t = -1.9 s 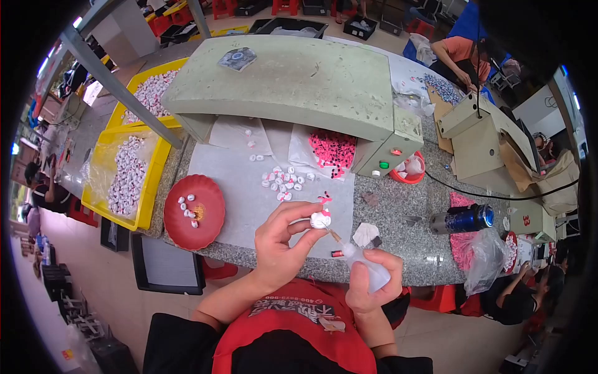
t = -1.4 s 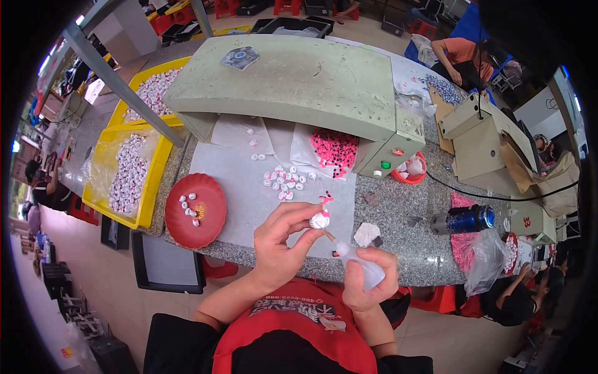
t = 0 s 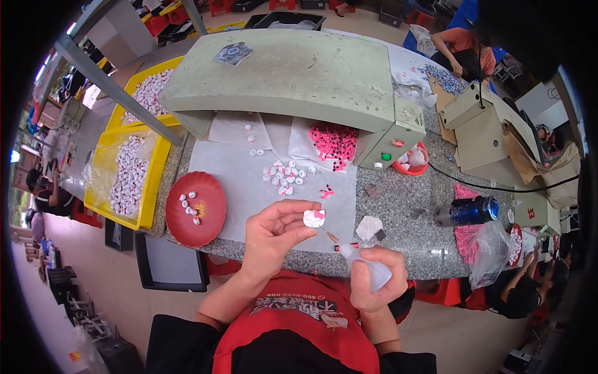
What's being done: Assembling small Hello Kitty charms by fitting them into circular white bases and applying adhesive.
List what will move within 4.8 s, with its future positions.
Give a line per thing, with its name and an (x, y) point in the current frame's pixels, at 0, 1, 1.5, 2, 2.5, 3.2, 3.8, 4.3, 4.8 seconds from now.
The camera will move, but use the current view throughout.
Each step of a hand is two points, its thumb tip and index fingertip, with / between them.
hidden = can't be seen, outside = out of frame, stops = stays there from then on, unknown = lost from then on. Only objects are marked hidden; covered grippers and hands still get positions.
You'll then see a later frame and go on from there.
translucent glue bottle: (366, 267) (353, 200) (332, 200) (350, 211) (344, 242) (342, 254) (352, 254) stops
white Hello Kitty charm: (314, 218) (289, 206) (266, 220) (298, 221) (303, 230) (309, 239) (316, 238) stops
small pink and black piece: hidden hidden hidden hidden (303, 235) (312, 242) (319, 242) stops
left hand: (311, 233)/(309, 204) (290, 218)/(285, 191) (265, 227)/(259, 206) (296, 233)/(294, 210) (298, 239)/(300, 221) (304, 245)/(311, 233) (311, 246)/(318, 230) unknown
right hand: (356, 263)/(367, 253) (355, 202)/(353, 197) (327, 202)/(333, 199) (338, 214)/(342, 207) (313, 239)/(317, 234) (315, 247)/(319, 236) (323, 248)/(326, 235) (328, 248)/(332, 237) (325, 248)/(331, 237)

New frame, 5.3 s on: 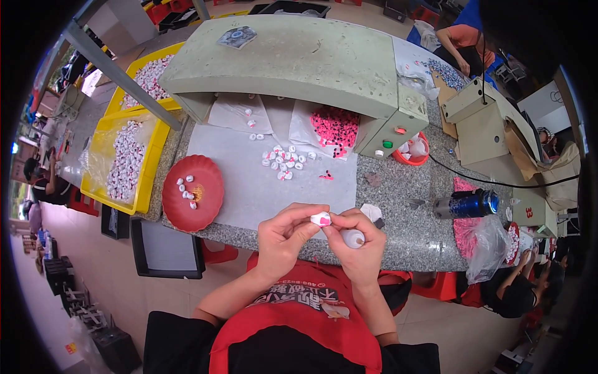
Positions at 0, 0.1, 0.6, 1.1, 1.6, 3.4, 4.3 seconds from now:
translucent glue bottle: (353, 238) (353, 235) (360, 234) (339, 222) (319, 209) (354, 250) (356, 247)
white Hello Kitty charm: (320, 219) (320, 217) (323, 236) (283, 220) hidden (184, 180) (184, 180)
left hand: (316, 226)/(322, 208) (315, 223)/(321, 205) (322, 240)/(324, 218) (308, 233)/(309, 218) (220, 183)/(215, 173) (308, 209)/(303, 188) (308, 212)/(306, 185)
right hand: (325, 228)/(331, 217) (325, 227)/(331, 216) (329, 240)/(335, 223) (314, 227)/(315, 216) (299, 208)/(304, 203) (341, 245)/(350, 233) (347, 245)/(354, 231)

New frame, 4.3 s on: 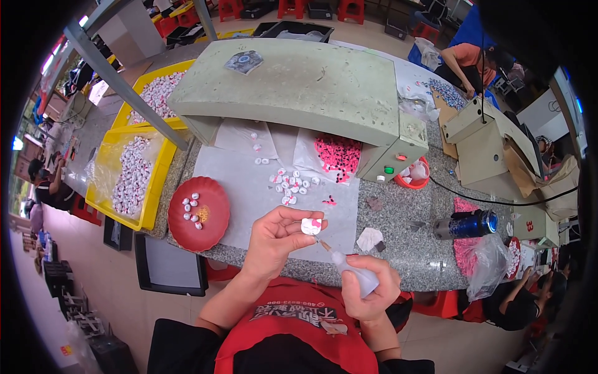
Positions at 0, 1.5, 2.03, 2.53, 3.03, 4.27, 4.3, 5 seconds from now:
translucent glue bottle: (356, 274) (366, 254) (357, 233) (361, 223) (345, 238) (350, 272) (349, 271) (366, 240)
white Hello Kitty charm: (311, 226) (308, 231) (302, 226) (283, 225) (287, 231) (291, 230) (293, 231) (305, 239)
small red tube: (339, 258) (339, 258) (339, 258) (339, 258) (339, 258) (346, 269) (347, 268) (322, 264)
left hand: (311, 240)/(309, 215) (314, 241)/(315, 219) (302, 236)/(302, 215) (287, 233)/(285, 211) (292, 240)/(291, 217) (287, 238)/(286, 217) (287, 237)/(286, 217) (302, 246)/(302, 223)
right hand: (347, 272)/(354, 259) (335, 248)/(336, 242) (339, 237)/(340, 231) (348, 224)/(351, 222) (339, 242)/(341, 238) (352, 274)/(354, 266) (352, 274)/(354, 266) (345, 239)/(345, 236)

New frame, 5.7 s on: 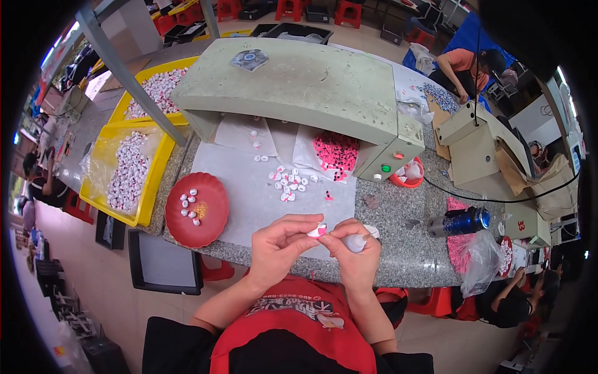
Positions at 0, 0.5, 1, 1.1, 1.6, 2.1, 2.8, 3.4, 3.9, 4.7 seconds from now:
translucent glue bottle: (355, 243) (361, 251) (354, 237) (348, 233) (360, 249) (349, 242) (338, 218) (347, 224) (347, 227) (345, 232)
white Hello Kitty charm: (317, 231) (324, 241) (319, 229) (315, 221) (324, 245) (319, 237) (191, 207) stops
small pink and black piece: (321, 232) (328, 244) (324, 232) (319, 224) hidden hidden hidden hidden hidden hidden
left hand: (311, 240)/(314, 220) (318, 248)/(326, 231) (317, 236)/(323, 221) (311, 227)/(315, 212) (318, 253)/(320, 238) (312, 244)/(313, 230) (297, 232)/(298, 222) (325, 234)/(323, 232) (329, 234)/(323, 228) (330, 242)/(325, 236)
right hand: (324, 238)/(330, 232) (329, 249)/(334, 235) (324, 239)/(329, 229) (321, 234)/(327, 222) (327, 254)/(332, 239) (321, 242)/(326, 231) (316, 210)/(317, 215) (325, 218)/(326, 221) (325, 220)/(327, 224) (326, 225)/(325, 230)

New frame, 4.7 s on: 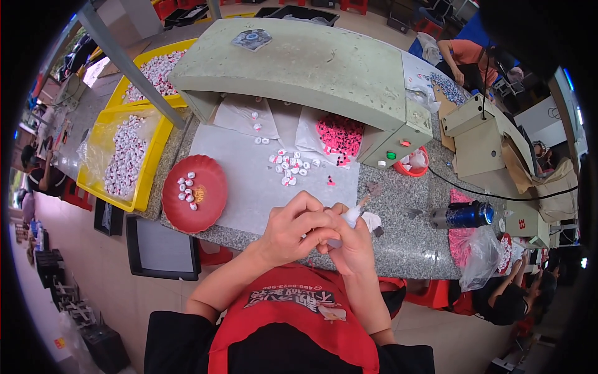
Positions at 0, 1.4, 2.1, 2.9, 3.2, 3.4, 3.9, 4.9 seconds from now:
translucent glue bottle: (349, 220) (349, 219) (349, 221) (358, 243) (342, 235) (359, 223) (388, 250) (376, 254)
white Hello Kitty charm: hidden hidden hidden (287, 177) (279, 186) (288, 179) (331, 186) (331, 198)
left hand: (334, 230)/(329, 224) (330, 239)/(327, 230) (332, 240)/(329, 230) (285, 186)/(281, 180) (282, 192)/(275, 187) (290, 186)/(289, 171) (331, 201)/(327, 166) (327, 211)/(327, 179)
right hand: (330, 212)/(329, 217) (330, 217)/(328, 223) (331, 220)/(328, 226) (342, 243)/(346, 243) (333, 239)/(341, 229) (347, 227)/(360, 213) (371, 252)/(392, 234) (367, 252)/(381, 239)

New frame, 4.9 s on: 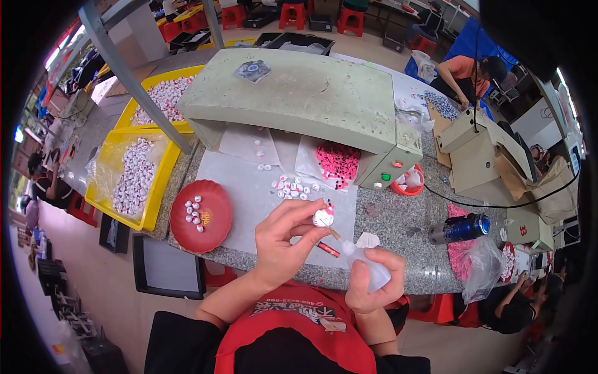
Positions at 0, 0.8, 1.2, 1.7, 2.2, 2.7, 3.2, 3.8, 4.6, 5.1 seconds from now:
translucent glue bottle: (365, 266) (374, 269) (373, 270) (360, 217) (343, 205) (366, 236) (368, 240) (379, 229) (341, 226) (349, 246)
white Hello Kitty charm: (323, 218) (322, 220) (321, 220) (306, 215) (282, 223) (320, 219) (309, 223) (301, 215) (303, 221) (314, 226)
small pink and black piece: hidden hidden (335, 204) (335, 204) (341, 218) (346, 230) (337, 237) (335, 225) (325, 231) (317, 235)
left hand: (321, 230)/(319, 201) (319, 235)/(320, 204) (316, 233)/(319, 204) (304, 225)/(303, 202) (282, 235)/(279, 212) (319, 229)/(319, 208) (310, 234)/(309, 212) (303, 226)/(301, 206) (304, 231)/(301, 210) (313, 236)/(313, 215)
right hand: (357, 265)/(369, 252) (361, 264)/(374, 253) (365, 264)/(373, 254) (350, 221)/(353, 212) (333, 208)/(340, 207) (353, 233)/(350, 230) (344, 240)/(342, 234) (363, 223)/(364, 222) (337, 227)/(345, 226) (325, 240)/(326, 234)

